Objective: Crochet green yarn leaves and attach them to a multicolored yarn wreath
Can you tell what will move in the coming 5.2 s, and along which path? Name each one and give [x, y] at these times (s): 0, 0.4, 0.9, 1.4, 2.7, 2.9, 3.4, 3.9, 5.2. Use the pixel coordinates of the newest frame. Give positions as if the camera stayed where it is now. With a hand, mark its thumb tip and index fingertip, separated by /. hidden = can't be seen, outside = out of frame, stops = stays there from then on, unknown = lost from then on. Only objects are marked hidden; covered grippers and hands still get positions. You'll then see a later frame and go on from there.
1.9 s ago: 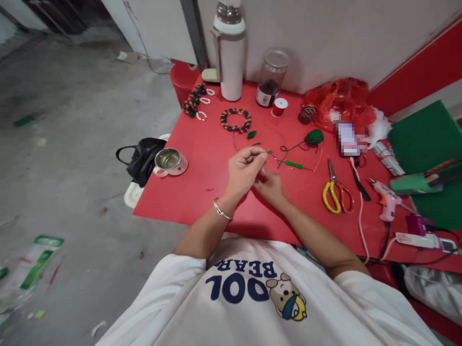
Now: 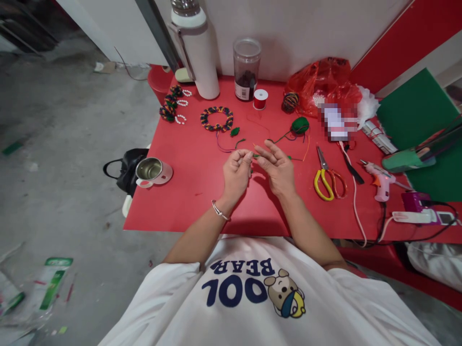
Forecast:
green crocheted leaf with yarn tail: [255, 157] [256, 165] [258, 175] [254, 174] [260, 173] [261, 173] [262, 174] [263, 174] [252, 171]
left hand: [254, 149]/[251, 158] [263, 156]/[258, 160] [265, 160]/[261, 162] [259, 155]/[255, 158] [267, 163]/[263, 168] [268, 164]/[264, 169] [269, 165]/[264, 166] [269, 161]/[264, 169] [267, 166]/[263, 166]
right hand: [256, 158]/[264, 142] [261, 154]/[268, 147] [262, 155]/[268, 147] [275, 148]/[278, 142] [268, 153]/[273, 146] [267, 153]/[274, 147] [268, 152]/[274, 149] [268, 152]/[272, 147] [263, 155]/[271, 154]

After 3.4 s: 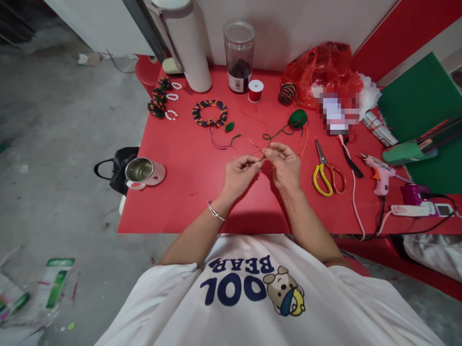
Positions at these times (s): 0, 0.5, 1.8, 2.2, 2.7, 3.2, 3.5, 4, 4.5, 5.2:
green crocheted leaf with yarn tail: [258, 172] [259, 172] [248, 170] [246, 169] [248, 168] [255, 175] [248, 171] [241, 165] stops
left hand: [265, 163]/[260, 164] [265, 159]/[260, 167] [263, 164]/[260, 163] [261, 163]/[262, 164] [260, 164]/[263, 164] [262, 162]/[261, 167] [252, 151]/[250, 155] [242, 143]/[239, 150] stops
right hand: [263, 149]/[270, 145] [264, 149]/[268, 143] [259, 152]/[267, 151] [258, 150]/[262, 158] [258, 151]/[267, 166] [256, 150]/[268, 165] [249, 150]/[251, 150] [253, 150]/[253, 155] [252, 150]/[249, 156] [252, 151]/[249, 158]

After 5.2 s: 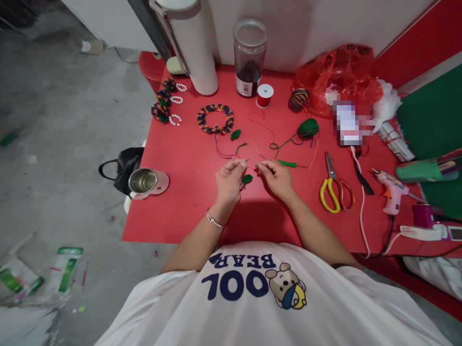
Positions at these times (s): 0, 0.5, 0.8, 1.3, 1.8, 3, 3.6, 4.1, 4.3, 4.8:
left hand: [249, 159]/[244, 163] [249, 160]/[244, 163] [250, 158]/[244, 163] [254, 162]/[248, 165] [263, 169]/[259, 171] [259, 166]/[254, 167] stops
right hand: [259, 164]/[256, 171] [257, 166]/[254, 171] [257, 166]/[255, 171] [262, 160]/[258, 160] [262, 166]/[262, 173] [263, 171]/[258, 165] [259, 173]/[256, 180] stops

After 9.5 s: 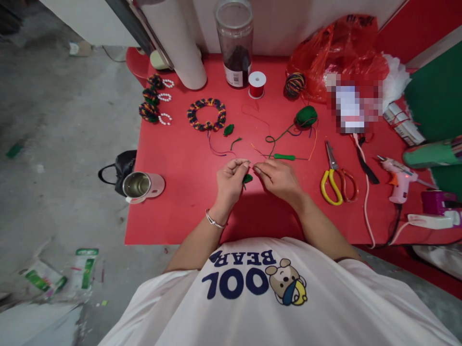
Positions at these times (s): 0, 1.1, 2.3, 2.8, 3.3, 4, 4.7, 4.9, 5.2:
green crocheted leaf with yarn tail: [248, 178] [248, 177] [248, 176] [249, 177] [249, 176] [248, 175] [248, 172] [238, 169] [237, 171]

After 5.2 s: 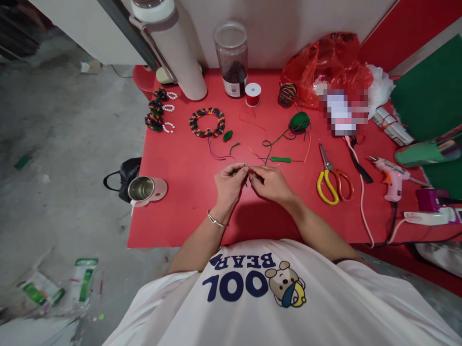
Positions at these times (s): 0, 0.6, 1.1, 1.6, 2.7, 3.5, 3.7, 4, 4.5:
right hand: [250, 174]/[245, 175] [248, 165]/[249, 169] [249, 163]/[247, 164] [249, 163]/[242, 150] stops

